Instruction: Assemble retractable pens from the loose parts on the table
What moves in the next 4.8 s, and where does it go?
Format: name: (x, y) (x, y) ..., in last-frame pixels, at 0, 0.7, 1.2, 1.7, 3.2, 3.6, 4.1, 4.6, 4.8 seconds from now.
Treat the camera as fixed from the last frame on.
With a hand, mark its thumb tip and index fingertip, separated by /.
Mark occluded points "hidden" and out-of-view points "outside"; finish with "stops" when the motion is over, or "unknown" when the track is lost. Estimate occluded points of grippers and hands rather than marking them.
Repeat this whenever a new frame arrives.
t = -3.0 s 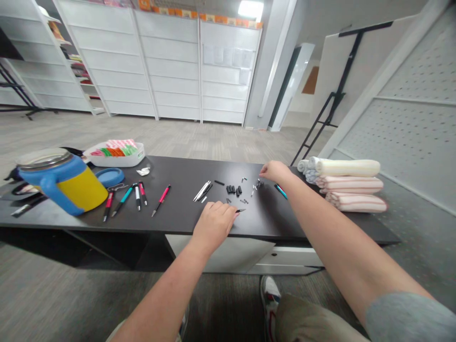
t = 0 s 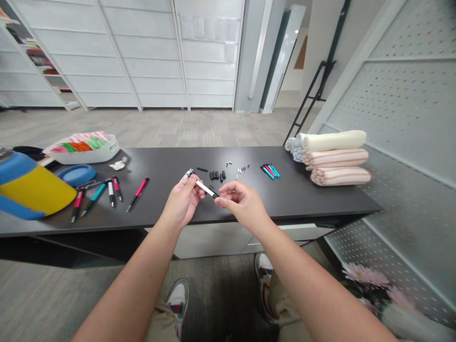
white pen barrel: (206, 188) (203, 189) (210, 190) (203, 187) (182, 180) (198, 183) (199, 184) (201, 186) (206, 191)
left hand: (199, 177)/(198, 180) (194, 175)/(195, 180) (202, 181)/(205, 180) (190, 175)/(194, 178) (176, 175)/(181, 174) (187, 172)/(187, 172) (189, 174)/(179, 168) (193, 175)/(180, 168) (198, 177)/(183, 167)
right hand: (214, 203)/(219, 194) (211, 205)/(212, 196) (217, 202)/(216, 198) (218, 201)/(217, 203) (219, 198)/(213, 196) stops

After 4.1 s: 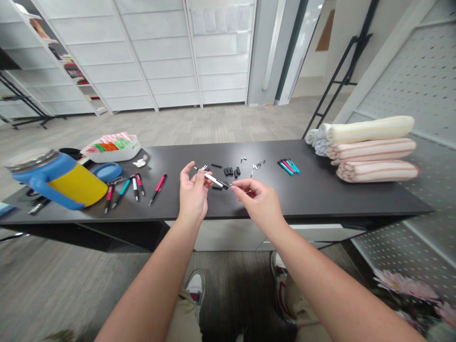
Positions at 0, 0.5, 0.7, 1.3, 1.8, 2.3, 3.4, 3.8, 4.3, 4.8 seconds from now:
white pen barrel: (214, 180) (216, 181) (221, 186) (219, 181) (217, 177) (220, 178) (219, 179) (219, 179) (224, 182) (221, 180)
black pen grip with metal tip: (199, 171) (201, 171) (208, 174) (202, 170) (199, 171) (202, 172) (201, 171) (201, 171) (212, 175) (204, 174)
left hand: (205, 169)/(194, 164) (208, 171)/(195, 164) (213, 173)/(198, 163) (208, 170)/(207, 171) (205, 169)/(203, 171) (207, 170)/(206, 172) (205, 169)/(204, 172) (206, 169)/(205, 172) (215, 173)/(213, 173) (208, 171)/(206, 174)
right hand: (233, 188)/(232, 188) (233, 190)/(232, 189) (234, 190)/(232, 189) (235, 188)/(235, 188) (235, 185)/(235, 185) (236, 184)/(236, 187) (235, 188)/(234, 191) (235, 189)/(235, 191) (233, 193)/(231, 193) (243, 192)/(245, 192)

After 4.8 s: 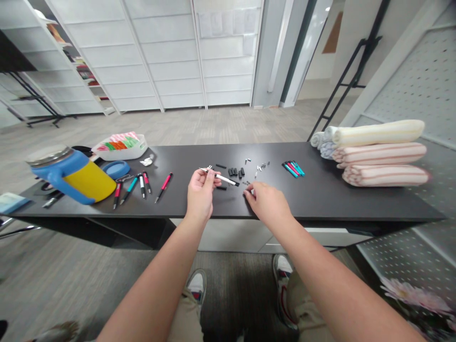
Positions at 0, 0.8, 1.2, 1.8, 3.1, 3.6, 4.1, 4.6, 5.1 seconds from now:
white pen barrel: (226, 180) (237, 185) (237, 184) (235, 194) (221, 214) (236, 213) (240, 222) (235, 220) (237, 217)
black pen grip with metal tip: (209, 173) (223, 178) (223, 178) (226, 183) (212, 204) (226, 206) (227, 213) (222, 211) (224, 210)
left hand: (214, 170)/(212, 173) (227, 177)/(226, 177) (229, 177)/(226, 177) (225, 181)/(231, 178) (217, 203)/(217, 204) (232, 208)/(230, 207) (237, 214)/(234, 216) (233, 213)/(232, 213) (230, 210)/(229, 211)
right hand: (247, 192)/(249, 193) (241, 193)/(243, 198) (241, 190)/(242, 195) (239, 192)/(241, 210) (225, 208)/(216, 221) (235, 214)/(239, 226) (238, 221)/(242, 235) (235, 222)/(237, 226) (233, 219)/(233, 221)

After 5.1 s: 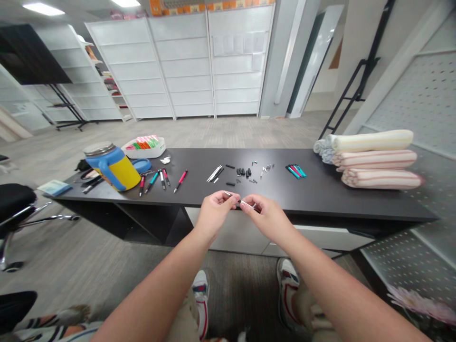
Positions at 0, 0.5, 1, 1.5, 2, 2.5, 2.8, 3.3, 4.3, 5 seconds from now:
white pen barrel: (244, 203) (229, 193) (222, 189) (221, 187) (226, 188) (236, 192) (234, 196) (246, 187) (259, 177) (259, 185)
black pen grip with metal tip: (234, 197) (218, 188) (211, 185) (210, 183) (213, 183) (211, 185) (213, 193) (212, 191) (210, 189) hidden
thin white ink refill: hidden hidden hidden hidden hidden (224, 188) (225, 192) (225, 188) (223, 182) (212, 172)
left hand: (239, 196)/(238, 199) (224, 188)/(224, 188) (215, 183)/(215, 185) (214, 181)/(213, 184) (215, 180)/(214, 183) (220, 185)/(215, 186) (223, 195)/(224, 195) (217, 189)/(218, 192) (215, 187)/(216, 189) (208, 179)/(211, 179)
right hand: (242, 205)/(240, 209) (229, 192)/(226, 197) (220, 191)/(220, 195) (220, 187)/(220, 194) (222, 191)/(222, 187) (231, 191)/(231, 195) (230, 196)/(230, 198) (242, 188)/(242, 188) (264, 180)/(260, 180) (255, 187)/(258, 190)

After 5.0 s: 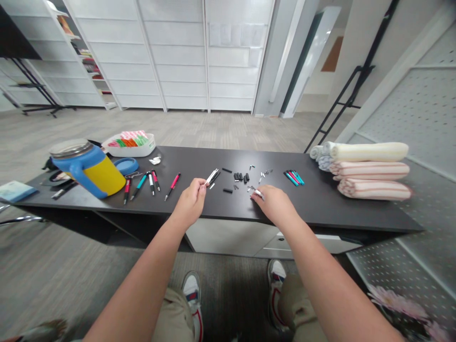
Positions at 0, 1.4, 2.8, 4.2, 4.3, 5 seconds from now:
white pen barrel: (258, 193) (278, 185) (272, 190) (276, 192) (276, 192) (268, 196)
thin white ink refill: (209, 180) (255, 185) (247, 186) (253, 190) (252, 191) (251, 197)
left hand: (205, 187)/(208, 187) (250, 189)/(248, 191) (251, 191)/(249, 193) (246, 193)/(243, 197) (246, 193)/(243, 198) (249, 201)/(245, 200)
right hand: (253, 196)/(256, 198) (262, 183)/(262, 185) (255, 190)/(253, 191) (259, 190)/(259, 192) (259, 191)/(259, 193) (254, 197)/(252, 201)

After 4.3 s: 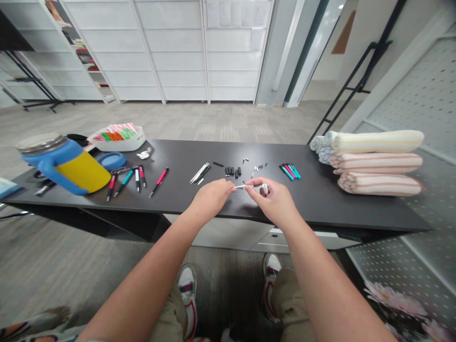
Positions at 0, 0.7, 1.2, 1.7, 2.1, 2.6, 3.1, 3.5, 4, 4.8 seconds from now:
white pen barrel: (265, 189) (257, 193) (252, 192) (253, 196) (248, 199) (242, 200) (239, 201) (237, 201) (233, 196) (240, 188)
left hand: (234, 190)/(232, 194) (237, 198)/(234, 196) (237, 194)/(231, 196) (237, 195)/(232, 197) (236, 199)/(236, 197) (228, 205)/(242, 188) (229, 205)/(243, 191) (230, 206)/(244, 187) (236, 204)/(243, 183) (222, 173)/(218, 173)
right hand: (246, 188)/(247, 190) (241, 194)/(240, 198) (250, 193)/(251, 194) (248, 197)/(248, 196) (244, 199)/(238, 196) (236, 200)/(232, 198) (234, 200)/(231, 198) (234, 202)/(231, 193) (233, 203)/(232, 191) (237, 189)/(238, 188)

